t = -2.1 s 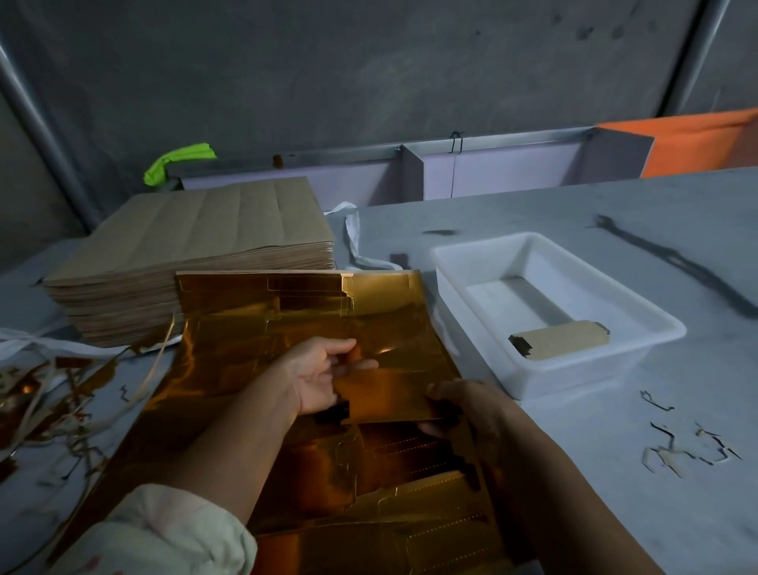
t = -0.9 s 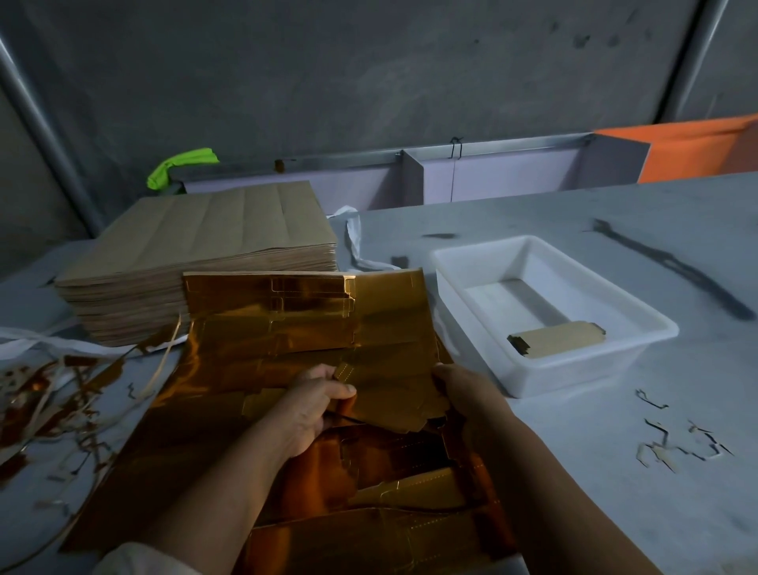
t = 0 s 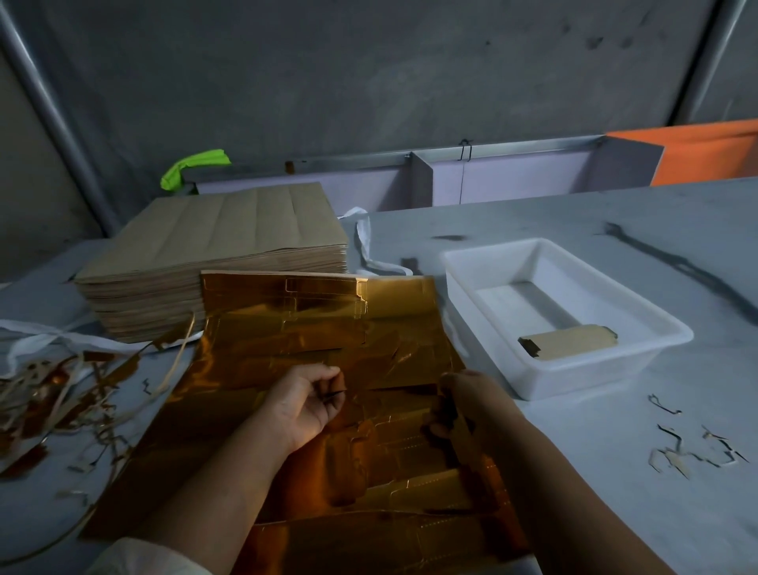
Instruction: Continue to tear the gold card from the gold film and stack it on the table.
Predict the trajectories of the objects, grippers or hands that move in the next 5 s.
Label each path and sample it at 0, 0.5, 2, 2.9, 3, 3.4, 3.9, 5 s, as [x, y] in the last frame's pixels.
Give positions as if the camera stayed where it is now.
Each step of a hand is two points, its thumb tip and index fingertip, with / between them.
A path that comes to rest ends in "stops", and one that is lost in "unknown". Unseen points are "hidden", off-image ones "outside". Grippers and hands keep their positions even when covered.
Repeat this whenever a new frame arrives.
bunch of gold cards: [370, 370] [347, 354] [355, 334] [361, 333] [366, 337] [380, 355] [393, 360] [385, 379]
left hand: [340, 374]/[336, 367] [326, 365]/[321, 360] [336, 353]/[331, 349] [339, 353]/[329, 348] [341, 350]/[331, 345] [353, 347]/[341, 344] [367, 362]/[355, 353] [357, 373]/[343, 353]
right hand: [441, 387]/[437, 393] [434, 353]/[435, 365] [439, 383]/[438, 372] [441, 378]/[439, 371] [439, 377]/[437, 372] [443, 377]/[437, 374] [444, 372]/[439, 372] [447, 364]/[440, 375]

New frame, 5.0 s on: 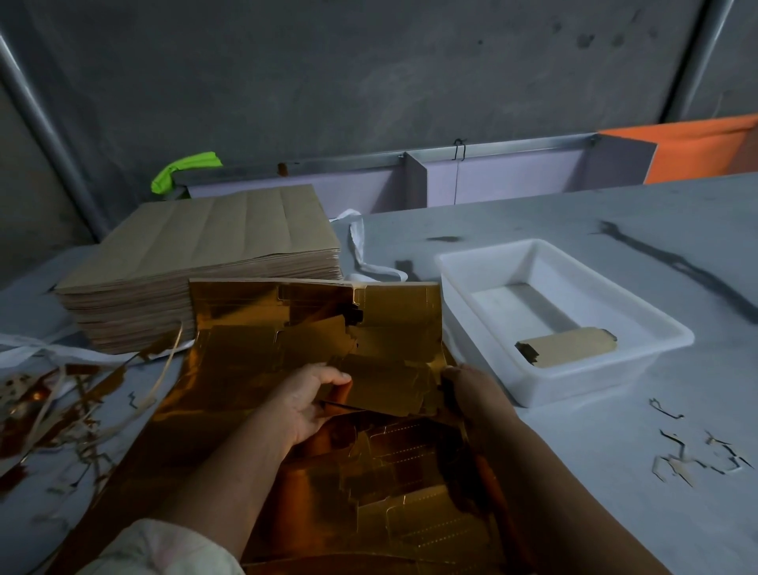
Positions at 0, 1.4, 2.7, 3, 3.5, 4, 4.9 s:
bunch of gold cards: [379, 388] [367, 399] [362, 371] [323, 353] [326, 335] [339, 343] [343, 343]
left hand: [351, 382]/[336, 361] [341, 386]/[337, 365] [330, 371]/[341, 347] [300, 363]/[293, 355] [312, 355]/[330, 346] [339, 354]/[362, 354] [319, 366]/[340, 356]
right hand: [443, 371]/[436, 383] [436, 379]/[429, 390] [432, 381]/[423, 388] [436, 383]/[427, 385] [433, 372]/[422, 385] [432, 357]/[441, 360] [331, 423]/[335, 415]

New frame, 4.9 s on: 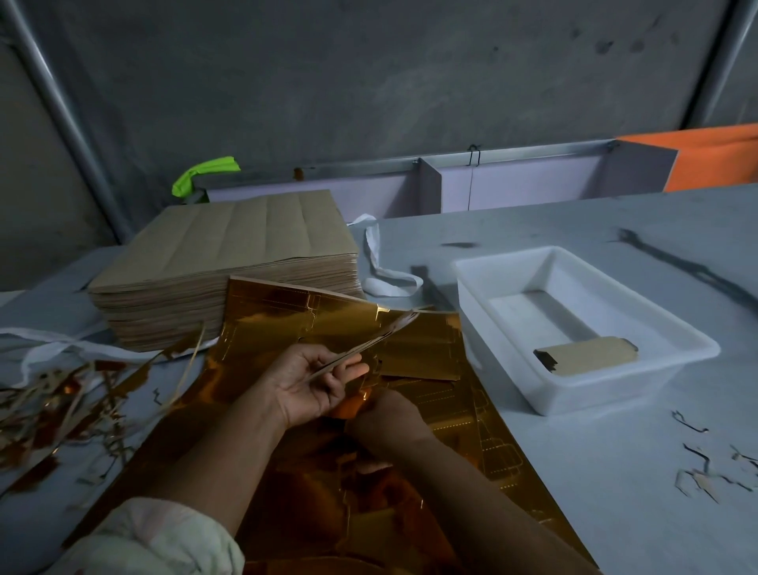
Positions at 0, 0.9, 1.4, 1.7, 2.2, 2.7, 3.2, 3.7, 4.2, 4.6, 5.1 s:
bunch of gold cards: [361, 346] [370, 346] [364, 341] [364, 348] [370, 348] [376, 347] [339, 360] [352, 373] [370, 370] [388, 364] [389, 372]
left hand: [339, 369]/[358, 359] [347, 368]/[357, 357] [351, 363]/[364, 352] [352, 367]/[362, 357] [355, 369]/[359, 359] [359, 369]/[362, 360] [305, 366]/[300, 356] [338, 373]/[337, 357] [356, 356]/[356, 327] [381, 346]/[366, 334] [363, 364]/[351, 342]
right hand: [350, 424]/[353, 417] [357, 474]/[350, 473] [407, 385]/[411, 354] [399, 384]/[403, 369] [426, 372]/[420, 362] [430, 377]/[426, 362] [432, 372]/[430, 360] [435, 367]/[429, 347] [424, 367]/[416, 350] [412, 377]/[401, 360] [443, 347]/[448, 341]

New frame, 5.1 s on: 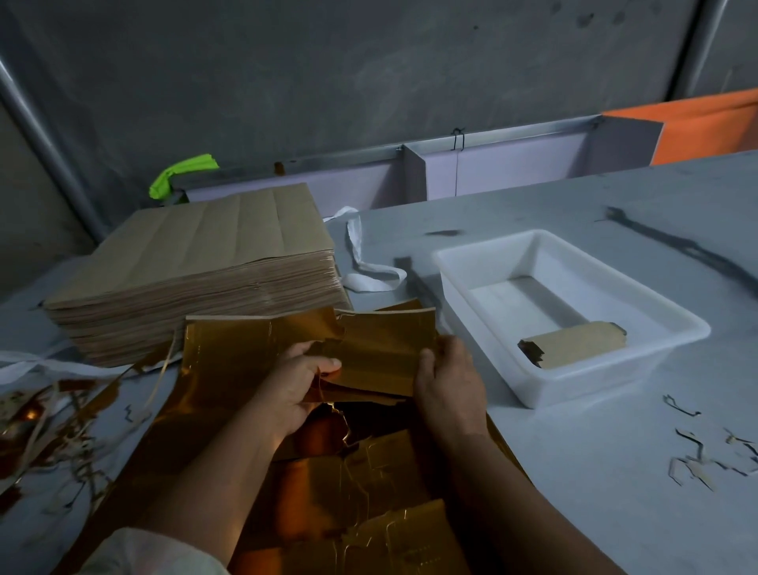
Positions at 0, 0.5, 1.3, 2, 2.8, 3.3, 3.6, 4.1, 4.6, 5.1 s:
large die-cut gold sheet: [302, 435] [300, 435] [301, 437] [301, 442] [297, 434] [290, 432] [285, 436] [281, 439] [278, 440] [276, 443]
bunch of gold cards: [370, 373] [372, 389] [365, 396] [348, 389] [380, 369] [392, 364] [391, 372] [390, 375] [383, 376] [370, 370]
left hand: [341, 367]/[329, 344] [345, 382]/[341, 361] [343, 391]/[323, 361] [323, 384]/[323, 365] [356, 360]/[353, 363] [371, 360]/[368, 363] [367, 370]/[364, 371] [366, 371]/[348, 364] [357, 371]/[358, 375] [347, 367]/[350, 371]
right hand: [422, 345]/[428, 337] [428, 349]/[420, 372] [433, 346]/[420, 367] [439, 347]/[425, 369] [432, 358]/[417, 371] [425, 368]/[416, 371] [427, 350]/[418, 363] [432, 351]/[418, 366] [440, 343]/[426, 366] [430, 342]/[428, 364]

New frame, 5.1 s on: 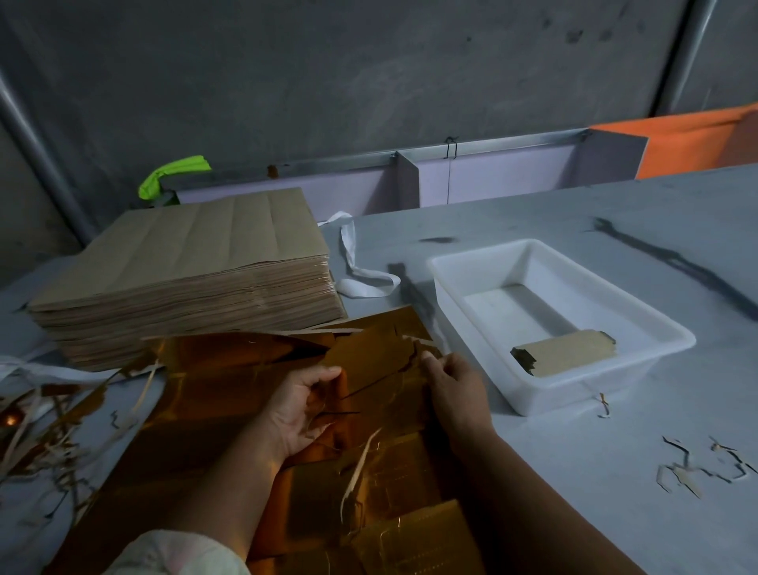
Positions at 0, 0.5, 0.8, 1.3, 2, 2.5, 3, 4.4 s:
bunch of gold cards: [365, 377] [375, 369] [382, 375] [388, 381] [389, 382] [394, 377] [397, 379] [396, 371]
left hand: [341, 373]/[344, 377] [352, 372]/[349, 374] [357, 377]/[342, 371] [350, 342]/[353, 354] [338, 338]/[351, 349] [342, 337]/[349, 358] [348, 365]/[344, 361] [360, 398]/[361, 395]
right hand: [424, 350]/[422, 371] [436, 316]/[396, 343] [405, 370]/[405, 375] [414, 369]/[417, 368] [421, 369]/[419, 365] [426, 367]/[430, 364] stops

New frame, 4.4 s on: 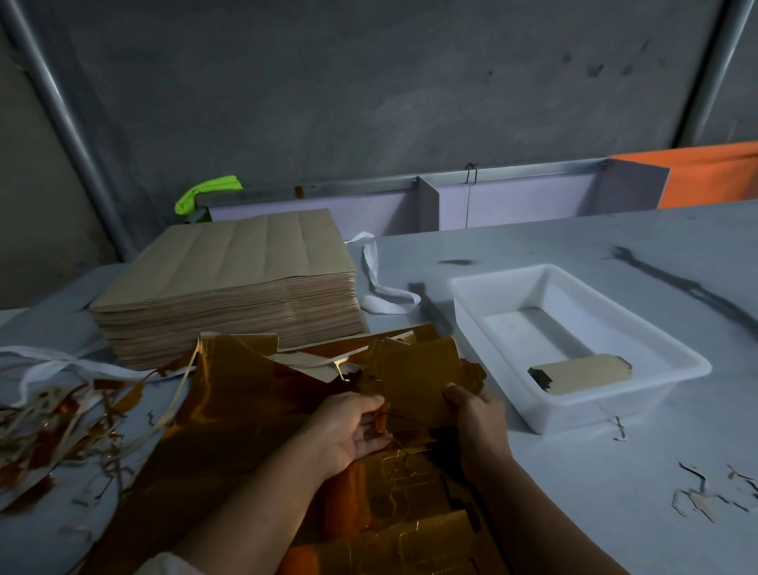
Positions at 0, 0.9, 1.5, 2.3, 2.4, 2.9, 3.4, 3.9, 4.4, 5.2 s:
left hand: [382, 406]/[383, 404] [391, 417]/[377, 391] [376, 402]/[378, 403] [342, 376]/[352, 383] [354, 359]/[358, 369] [367, 380]/[365, 374] [372, 390]/[357, 358] [366, 381]/[357, 354] [339, 377]/[342, 355] [363, 360]/[360, 322]

